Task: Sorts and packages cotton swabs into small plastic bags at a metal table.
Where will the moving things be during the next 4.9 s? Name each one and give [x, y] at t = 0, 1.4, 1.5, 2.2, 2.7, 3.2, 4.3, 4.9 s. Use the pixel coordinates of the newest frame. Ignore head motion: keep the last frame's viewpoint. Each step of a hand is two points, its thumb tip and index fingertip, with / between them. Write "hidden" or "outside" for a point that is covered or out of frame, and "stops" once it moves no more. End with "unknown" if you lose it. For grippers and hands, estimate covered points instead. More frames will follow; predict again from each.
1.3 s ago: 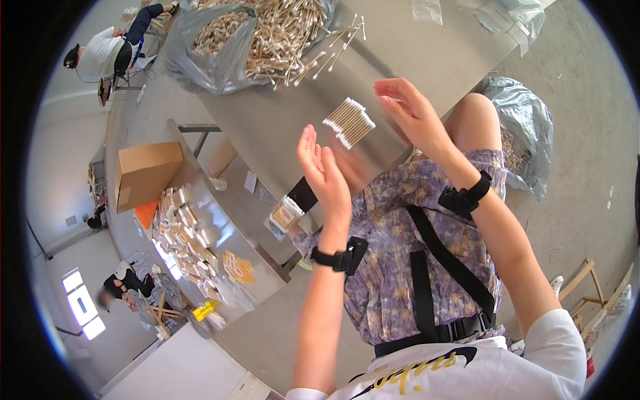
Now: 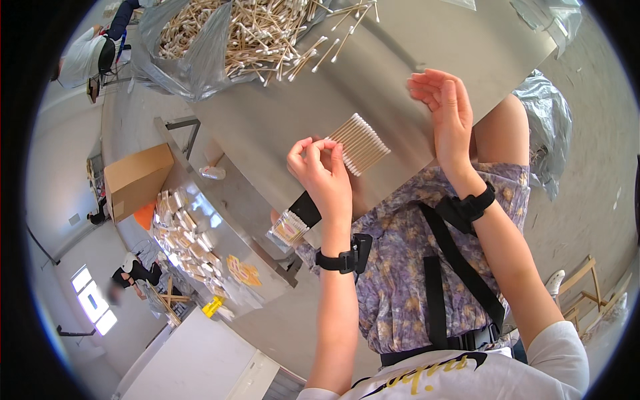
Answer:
left hand: [341, 145]/[332, 147] [352, 157]/[317, 127] [376, 151]/[327, 126] [395, 150]/[339, 128] unknown
right hand: [449, 80]/[425, 72] [560, 149]/[565, 132] [543, 142]/[549, 117] [387, 137]/[388, 141] [388, 137]/[391, 141] [391, 130]/[389, 137] [389, 134]/[391, 140] [392, 127]/[387, 133]

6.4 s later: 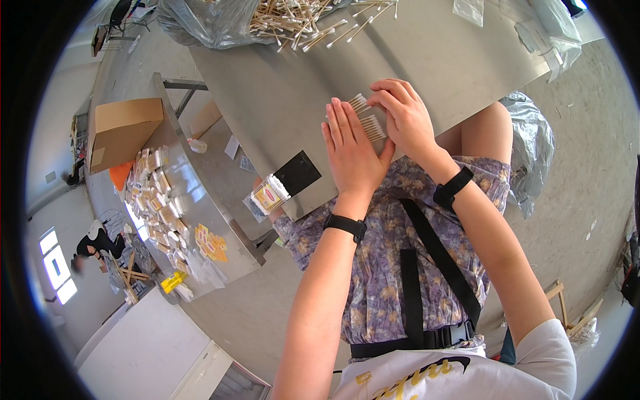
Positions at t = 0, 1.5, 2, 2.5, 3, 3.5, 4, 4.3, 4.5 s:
row of wooden cotton swabs: [365, 122] [351, 144] [323, 161] [322, 164] [324, 162] [298, 181] [277, 193] hidden hidden
right hand: [383, 105]/[375, 102] [345, 115]/[329, 90] [311, 141]/[296, 119] [310, 141]/[297, 119] [315, 140]/[298, 118] [289, 158]/[272, 139] [261, 163]/[253, 146] [272, 168]/[270, 151] [303, 134]/[300, 111]

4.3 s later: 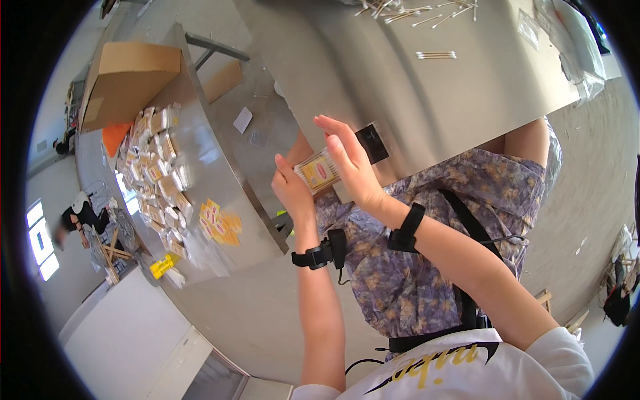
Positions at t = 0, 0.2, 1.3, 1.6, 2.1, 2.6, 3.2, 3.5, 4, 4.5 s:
small bunch of cotton swabs: [436, 55] [436, 55] [427, 107] [427, 107] hidden hidden hidden hidden hidden hidden
batch of loose cotton swabs: [418, 16] [418, 16] [405, 21] [400, 40] [428, 96] [432, 97] [432, 94] stops
left hand: [277, 154]/[298, 168] [267, 157]/[274, 166] [414, 118]/[413, 110] [416, 117]/[413, 110] [417, 114]/[411, 103] [415, 115]/[414, 96] [415, 113]/[412, 90] [413, 110]/[414, 95] [412, 109]/[407, 80] [406, 112]/[394, 86]
right hand: [330, 138]/[321, 120] [372, 106]/[368, 82] [421, 26]/[410, 13] [413, 49]/[401, 41] [466, 35]/[450, 19] [446, 17]/[443, 13] [452, 97]/[445, 82] [462, 75]/[459, 72] [561, 168]/[555, 147] unknown

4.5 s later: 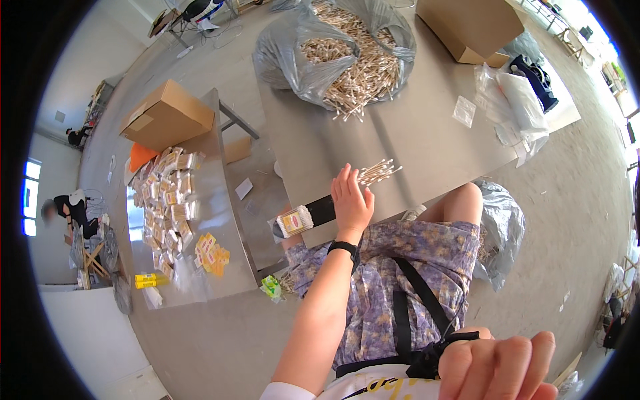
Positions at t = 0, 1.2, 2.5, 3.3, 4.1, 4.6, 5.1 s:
right hand: [550, 394]/outside [552, 372]/[512, 383] [491, 374]/[491, 366] [508, 358]/[509, 354] [412, 223]/[419, 217] [473, 318]/[499, 273] [521, 286]/[520, 294]

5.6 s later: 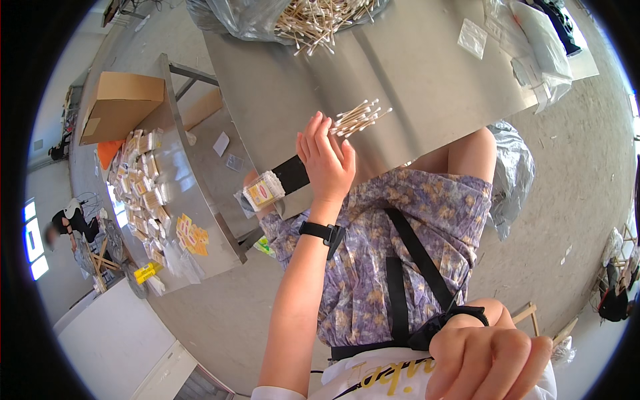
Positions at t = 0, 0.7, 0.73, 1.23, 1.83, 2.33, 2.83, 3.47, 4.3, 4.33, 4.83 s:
batch of loose cotton swabs: [358, 118] [358, 118] [358, 118] [361, 119] [354, 124] [350, 125] [351, 125] [352, 140] [350, 135] [347, 132] [343, 133]
left hand: [344, 142]/[328, 119] [378, 148]/[350, 114] [382, 146]/[351, 112] [390, 146]/[351, 106] [341, 159]/[305, 125] [308, 139]/[288, 120] [300, 124]/[289, 113] [316, 128]/[314, 109] [385, 165]/[340, 122] [383, 161]/[338, 118] [386, 176]/[342, 130]
right hand: outside [403, 177]/[416, 158] [404, 168]/[417, 149] [389, 102]/[391, 86] [398, 127]/[400, 119] [363, 143]/[361, 132] [382, 92]/[373, 80] [384, 104]/[367, 96] [394, 111]/[391, 96] [393, 111]/[391, 97] [389, 113]/[386, 106]

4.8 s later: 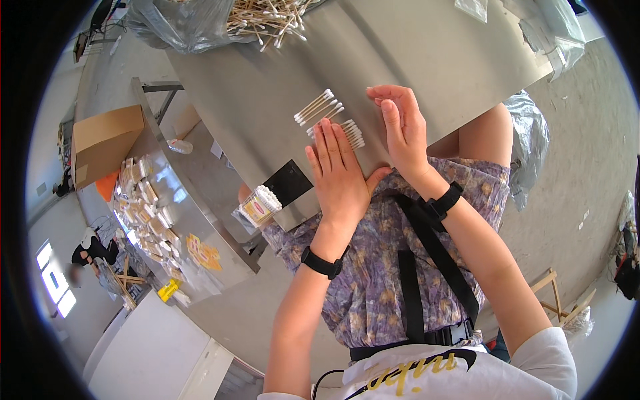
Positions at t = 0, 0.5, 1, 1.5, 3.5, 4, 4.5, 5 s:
left hand: [390, 168]/[333, 125] [369, 142]/[306, 97] [269, 147]/[264, 119] [293, 149]/[264, 128] unknown
right hand: [383, 100]/[379, 90] [380, 101]/[377, 94] [364, 80]/[345, 72] [383, 91]/[377, 81] [373, 119]/[368, 125] [372, 117]/[364, 120] [372, 114]/[363, 117] [368, 112]/[358, 112]

